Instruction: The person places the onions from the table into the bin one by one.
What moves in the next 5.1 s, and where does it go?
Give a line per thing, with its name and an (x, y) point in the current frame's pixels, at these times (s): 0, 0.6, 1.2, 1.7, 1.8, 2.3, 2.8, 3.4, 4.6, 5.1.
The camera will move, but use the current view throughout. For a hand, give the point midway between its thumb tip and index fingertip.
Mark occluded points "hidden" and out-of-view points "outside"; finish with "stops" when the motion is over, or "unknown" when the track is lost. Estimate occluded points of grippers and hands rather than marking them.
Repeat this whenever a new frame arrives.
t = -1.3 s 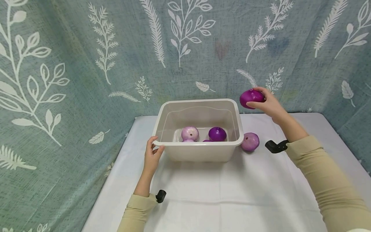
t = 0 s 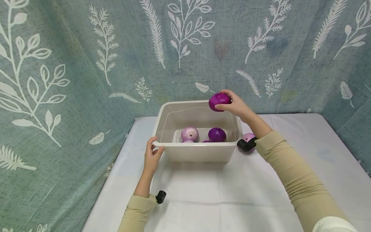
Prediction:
dark magenta onion: (219, 102) (201, 129) stops
lilac and purple onion: (249, 140) (249, 140) (249, 140) (249, 140) (249, 140) (249, 140) (250, 142) (250, 143) (247, 131) (244, 130)
right hand: (211, 99) (209, 100) (231, 100) (244, 114) (245, 118) (244, 132) (243, 139) (242, 140) (239, 132) (232, 130)

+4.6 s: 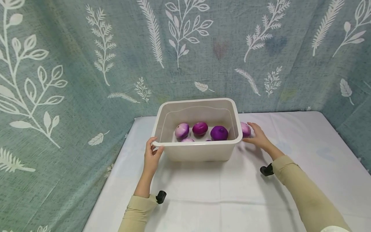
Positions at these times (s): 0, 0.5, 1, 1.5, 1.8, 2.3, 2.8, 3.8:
lilac and purple onion: (246, 130) (244, 130) (246, 131) (252, 134) (257, 132) (262, 119) (261, 104) (233, 90)
right hand: (238, 131) (231, 129) (237, 132) (243, 134) (247, 132) (252, 119) (251, 103) (224, 90)

